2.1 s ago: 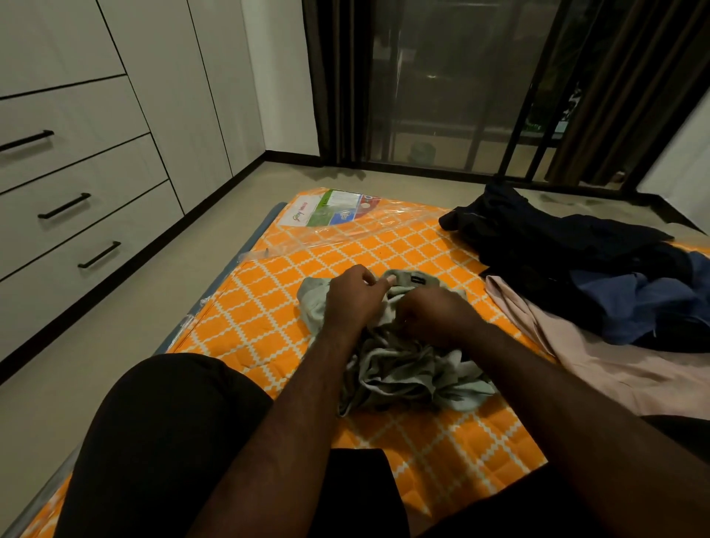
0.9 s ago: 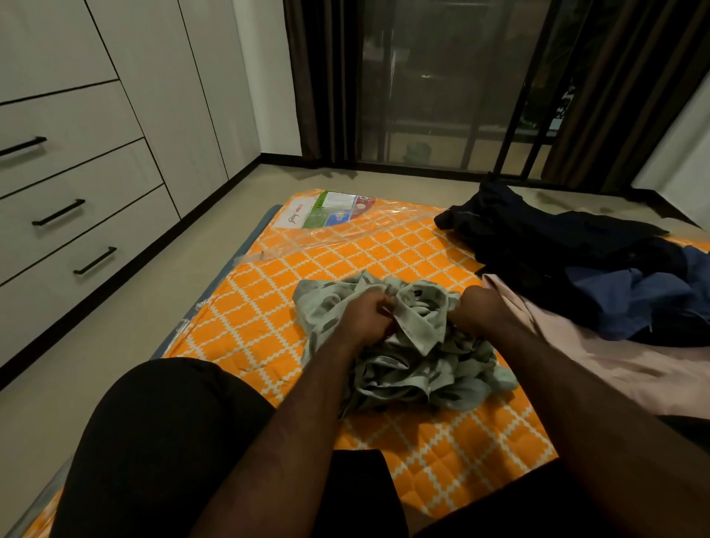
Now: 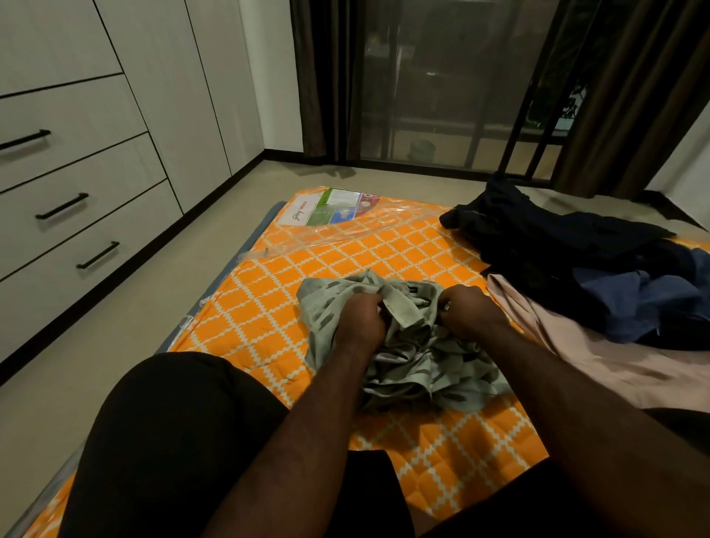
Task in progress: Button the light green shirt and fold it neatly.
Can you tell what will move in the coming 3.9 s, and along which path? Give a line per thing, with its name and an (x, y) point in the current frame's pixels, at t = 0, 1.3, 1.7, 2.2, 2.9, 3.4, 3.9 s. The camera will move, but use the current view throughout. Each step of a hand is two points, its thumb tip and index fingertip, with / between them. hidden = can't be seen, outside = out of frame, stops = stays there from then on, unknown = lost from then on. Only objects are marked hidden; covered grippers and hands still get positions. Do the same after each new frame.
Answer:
light green patterned shirt: (408, 349) (412, 345) (413, 329) (409, 345) stops
left hand: (382, 305)/(386, 312) (372, 290)/(376, 293) (312, 265)/(316, 260) (348, 296)/(341, 314) (351, 335)/(345, 314) (350, 329)/(350, 320) (345, 325)/(353, 319)
right hand: (436, 318)/(440, 318) (465, 285)/(460, 278) (501, 260)/(498, 258) (476, 320)/(475, 315) (480, 333)/(485, 330) (509, 315)/(504, 312) (502, 320)/(501, 319)

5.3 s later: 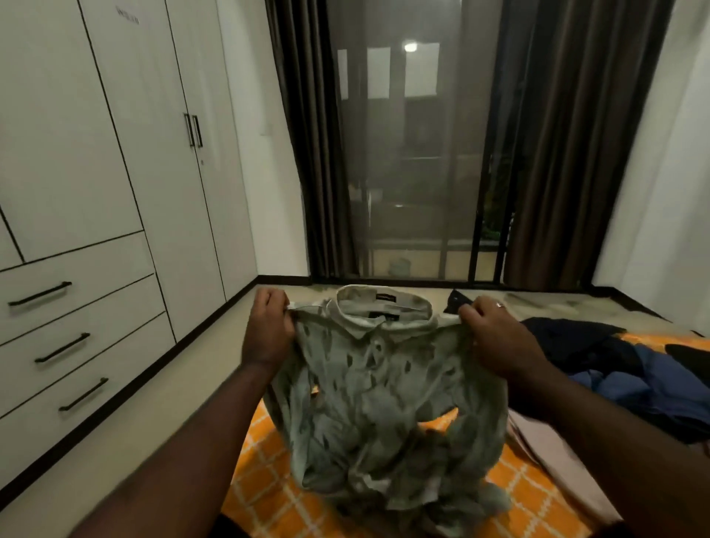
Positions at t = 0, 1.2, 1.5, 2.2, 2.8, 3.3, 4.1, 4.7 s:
light green patterned shirt: (386, 405) (385, 219) (388, 217) (385, 220) (386, 195) (391, 338) (374, 397) (367, 397)
left hand: (282, 312)/(286, 310) (252, 84)/(258, 95) (259, 89)/(257, 105) (288, 145)/(288, 153) (291, 120)/(291, 121) (292, 367)/(288, 369) (313, 494)/(315, 459) (330, 497)/(334, 488)
right hand: (469, 334)/(465, 321) (522, 72)/(508, 82) (535, 72)/(517, 76) (483, 121)/(478, 117) (497, 92)/(485, 92) (479, 379)/(480, 391) (465, 522)/(447, 497) (409, 521)/(399, 481)

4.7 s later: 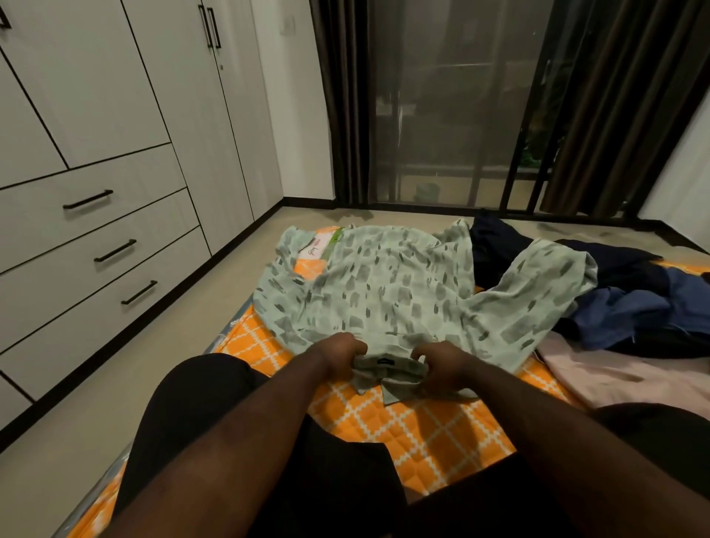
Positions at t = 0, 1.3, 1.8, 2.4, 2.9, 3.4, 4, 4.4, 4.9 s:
light green patterned shirt: (388, 294) (394, 290) (395, 300) (395, 298) (386, 293) (390, 294) (381, 297) (377, 303) (388, 297)
left hand: (352, 370)/(355, 363) (454, 348)/(448, 341) (479, 345)/(471, 329) (463, 365)/(456, 343) (452, 301)/(444, 301) (347, 275)/(346, 279) (410, 358)/(402, 355) (422, 403)/(428, 396) (405, 309)/(409, 304)
right hand: (418, 391)/(412, 363) (476, 315)/(469, 308) (510, 307)/(530, 317) (494, 262)/(499, 269) (483, 250)/(481, 251) (375, 327)/(368, 314) (431, 372)/(416, 345) (423, 351)/(414, 346) (433, 314)/(430, 315)

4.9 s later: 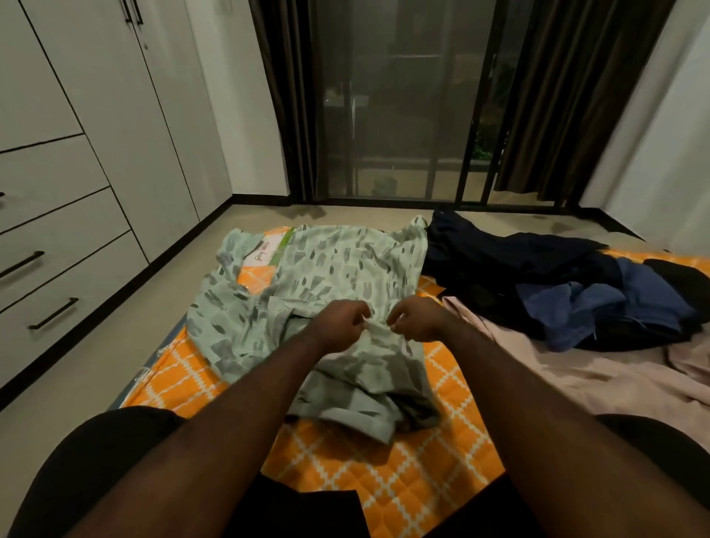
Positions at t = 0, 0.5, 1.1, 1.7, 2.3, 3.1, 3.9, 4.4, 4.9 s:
light green patterned shirt: (344, 311) (346, 316) (346, 317) (326, 303) (321, 304) (319, 311) (327, 314) (327, 314) (334, 310)
left hand: (364, 323)/(368, 316) (363, 323)/(351, 330) (347, 307)/(329, 319) (408, 286)/(398, 286) (399, 261)/(394, 253) (349, 283)/(335, 261) (345, 336)/(334, 332) (322, 339)/(322, 333) (336, 334)/(333, 325)
right hand: (395, 327)/(391, 327) (388, 315)/(389, 297) (385, 295)/(393, 287) (411, 254)/(416, 251) (406, 236)/(415, 240) (351, 239)/(355, 246) (345, 356)/(350, 320) (363, 381)/(355, 350) (347, 376)/(346, 350)

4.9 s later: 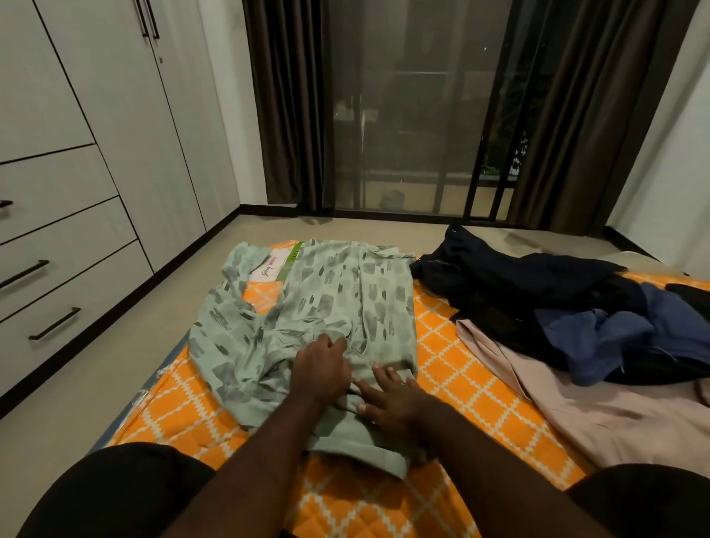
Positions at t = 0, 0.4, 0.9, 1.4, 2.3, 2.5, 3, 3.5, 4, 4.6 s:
light green patterned shirt: (344, 333) (336, 339) (334, 343) (339, 345) (350, 344) (345, 333) (337, 329) (329, 331) (332, 341) (334, 334)
left hand: (346, 359)/(342, 349) (321, 337)/(311, 324) (294, 333)/(290, 334) (365, 300)/(364, 295) (350, 301)/(370, 306) (363, 311)/(378, 335) (342, 351)/(336, 358) (349, 318)/(347, 327) (356, 333)/(356, 323) (364, 354)/(357, 335)
right hand: (357, 405)/(356, 376) (361, 361)/(364, 349) (343, 399)/(337, 367) (382, 298)/(364, 302) (441, 274)/(414, 265) (460, 271)/(432, 258) (425, 238)/(411, 236) (395, 237)/(384, 237) (392, 294)/(401, 291) (393, 365)/(402, 335)

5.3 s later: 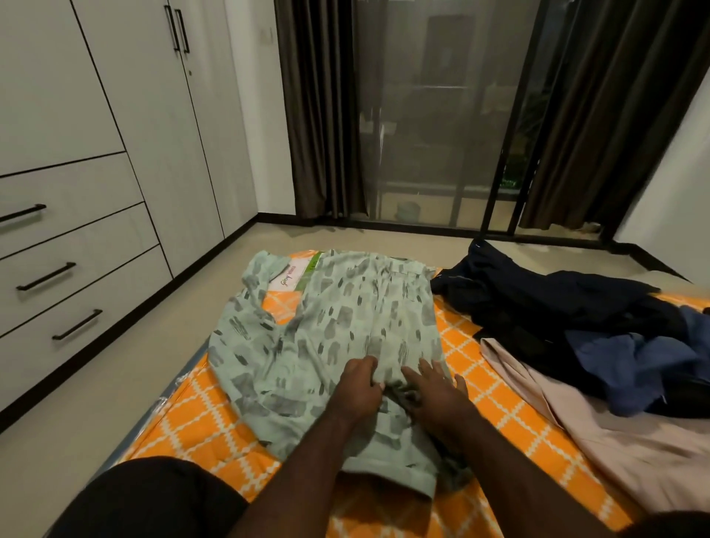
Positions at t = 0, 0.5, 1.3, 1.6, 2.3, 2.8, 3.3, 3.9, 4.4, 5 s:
light green patterned shirt: (349, 349) (343, 353) (347, 363) (346, 360) (346, 364) (369, 368) (388, 365) (386, 362) (380, 364) (382, 343)
left hand: (379, 382)/(376, 362) (281, 398)/(247, 395) (272, 374)/(239, 387) (272, 359)/(271, 377) (258, 327)/(270, 329) (313, 280)/(333, 283) (441, 300)/(427, 326) (356, 434)/(371, 381) (368, 383)/(349, 379) (343, 317)/(325, 273)
right hand: (403, 401)/(403, 362) (352, 420)/(341, 374) (359, 465)/(354, 405) (337, 389)/(346, 359) (401, 333)/(388, 333) (405, 347)/(393, 344) (393, 349)/(371, 350) (393, 375)/(396, 375) (405, 344)/(432, 320) (359, 317)/(362, 310)

